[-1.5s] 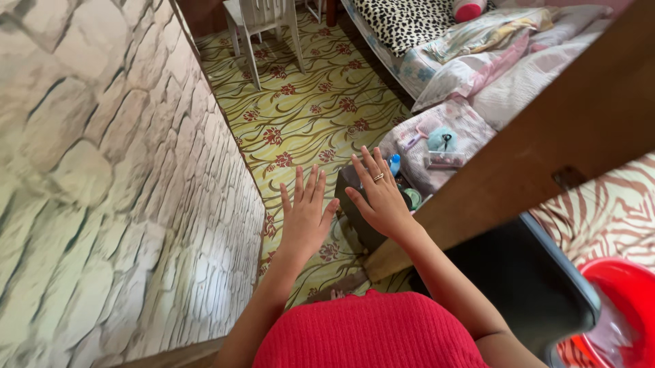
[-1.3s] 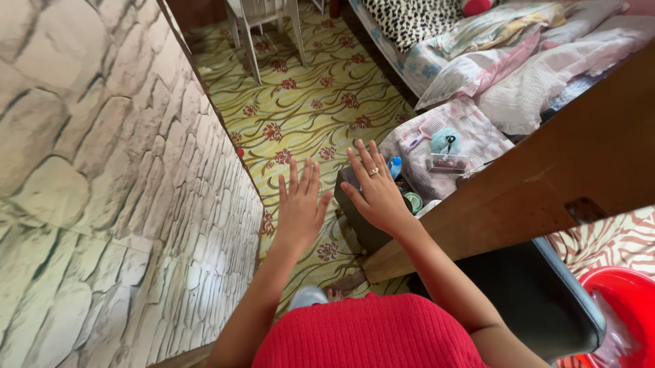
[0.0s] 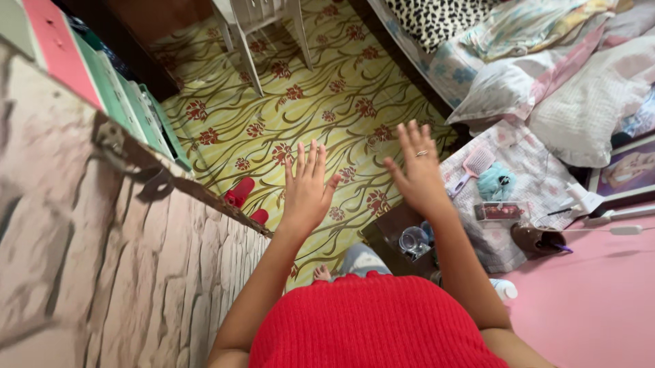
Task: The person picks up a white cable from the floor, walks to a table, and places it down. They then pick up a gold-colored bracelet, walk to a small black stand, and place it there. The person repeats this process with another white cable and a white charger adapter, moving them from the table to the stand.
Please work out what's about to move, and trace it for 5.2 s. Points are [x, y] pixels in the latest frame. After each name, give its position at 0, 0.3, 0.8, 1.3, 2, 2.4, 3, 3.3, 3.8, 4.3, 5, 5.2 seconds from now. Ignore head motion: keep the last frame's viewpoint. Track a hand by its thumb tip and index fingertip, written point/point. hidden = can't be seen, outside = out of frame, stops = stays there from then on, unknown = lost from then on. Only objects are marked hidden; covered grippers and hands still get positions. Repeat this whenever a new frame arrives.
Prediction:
left hand: [339, 176]/[320, 146] [337, 142]/[320, 116] [333, 49]/[313, 28] [342, 21]/[322, 5] [347, 3]/outside outside outside outside [377, 17]/outside [380, 40]/[379, 23] [370, 80]/[370, 66] [371, 81]/[371, 66]
right hand: [385, 161]/[402, 125] [408, 125]/[424, 95] [408, 20]/outside outside [412, 1]/outside outside outside outside [399, 21]/[416, 1] [391, 50]/[404, 33] [383, 105]/[392, 95] [382, 119]/[388, 112]

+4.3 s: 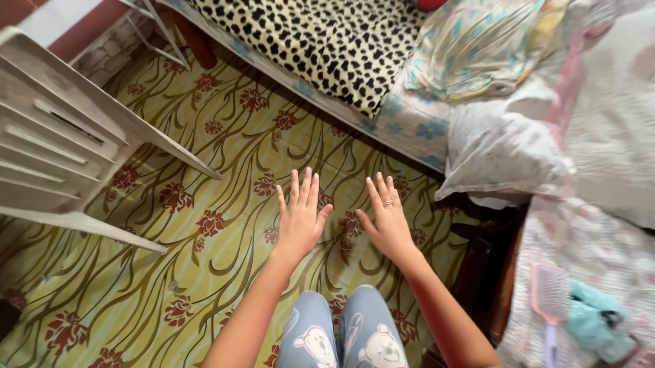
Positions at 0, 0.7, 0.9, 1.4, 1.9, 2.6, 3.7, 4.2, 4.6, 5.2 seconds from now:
white cable: hidden [346, 244] [346, 244] [346, 239] [347, 251] [352, 233] hidden hidden outside outside
left hand: [331, 206]/[314, 175] [326, 222]/[315, 201] [327, 222]/[317, 201] [319, 218]/[307, 197] [312, 216]/[300, 196] [329, 205]/[316, 177] [358, 302]/[294, 202] [311, 218]/[242, 139] [196, 25]/outside outside
right hand: [358, 213]/[369, 179] [352, 225]/[357, 205] [353, 229]/[355, 215] [351, 245]/[352, 241] [356, 244]/[357, 239] [360, 232]/[359, 226] [486, 226]/[499, 210] [416, 112]/[423, 90] outside outside

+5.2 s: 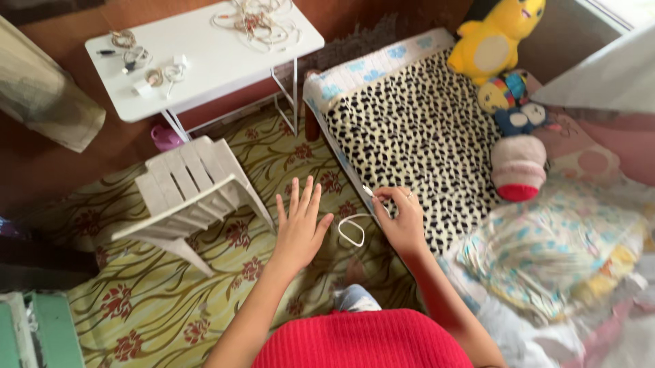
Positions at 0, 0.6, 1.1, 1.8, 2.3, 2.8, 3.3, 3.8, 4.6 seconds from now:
white cable: [354, 220] [374, 104] [353, 67] outside outside [259, 7] hidden hidden hidden
left hand: [331, 216]/[316, 185] [352, 110]/[333, 90] [337, 75]/[317, 61] outside outside outside outside outside [170, 12]/[152, 3]
right hand: [377, 201]/[378, 195] [386, 86]/[386, 80] [358, 42]/[358, 36] outside outside outside outside [239, 6]/outside [230, 8]/outside

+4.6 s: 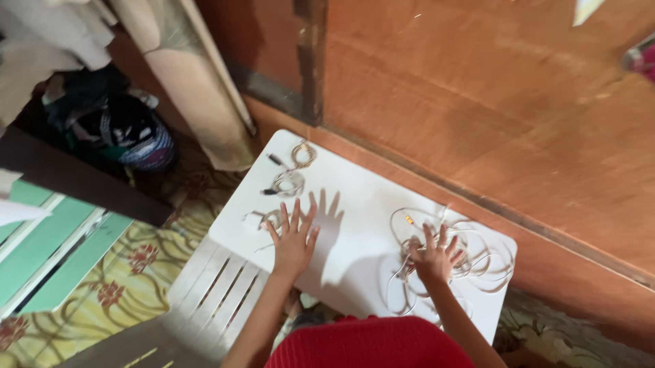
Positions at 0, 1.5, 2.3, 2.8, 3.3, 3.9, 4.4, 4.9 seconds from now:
coiled gold braided cable: [303, 154] [303, 154] [303, 157] [316, 168] [323, 189] [280, 223] [252, 247] [257, 300]
left hand: [317, 230]/[313, 206] [270, 208]/[254, 187] [279, 210]/[266, 189] [285, 215]/[272, 194] [304, 205]/[287, 184] [274, 219]/[284, 216] [239, 246]/[254, 241] [244, 304]/[256, 292]
right hand: [411, 244]/[425, 224] [309, 190]/[313, 178] [309, 161]/[318, 156] [323, 169]/[327, 167] [331, 190]/[336, 188] [292, 219]/[291, 217] [267, 239]/[265, 237] [270, 288]/[266, 285]

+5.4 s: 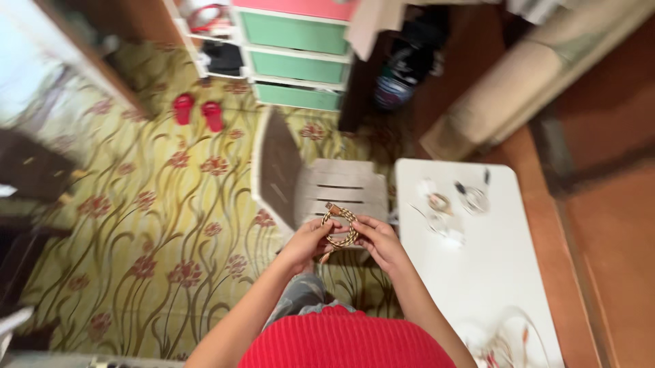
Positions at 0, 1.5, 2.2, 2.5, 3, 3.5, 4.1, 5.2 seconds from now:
coiled gold braided cable: [340, 227] [40, 231] [27, 134] [41, 117] [19, 87] outside outside outside
left hand: [329, 222]/[339, 227] [32, 236]/[54, 226] [21, 139]/[40, 136] [42, 127]/[58, 126] [7, 92]/[25, 91] outside outside outside
right hand: [357, 224]/[352, 219] [54, 216]/[62, 214] [34, 120]/[41, 125] [41, 101]/[48, 105] [29, 75]/[35, 80] outside outside outside

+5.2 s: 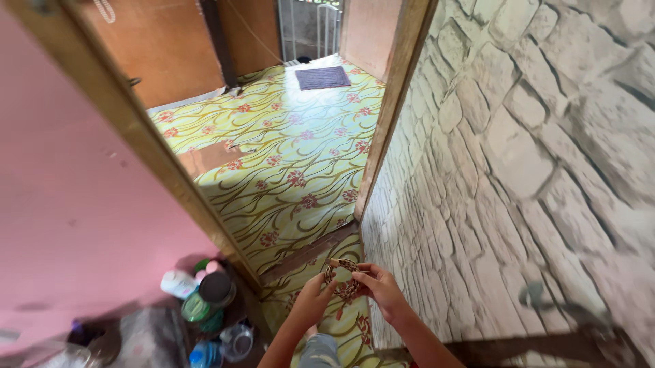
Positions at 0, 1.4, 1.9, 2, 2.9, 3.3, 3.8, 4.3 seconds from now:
coiled gold braided cable: [343, 278] [323, 102] [342, 89] [342, 87] [319, 52] [342, 44] [391, 31] [423, 37]
left hand: [336, 282]/[333, 280] [317, 107]/[321, 109] [336, 89]/[341, 93] [335, 89]/[340, 94] [315, 53]/[318, 60] [339, 40]/[341, 47] [386, 27]/[388, 32] [419, 34]/[420, 39]
right hand: [357, 273]/[355, 270] [332, 93]/[330, 97] [351, 84]/[351, 88] [352, 81]/[351, 84] [326, 46]/[327, 50] [350, 41]/[350, 46] [398, 29]/[399, 34] [440, 41]/[440, 46]

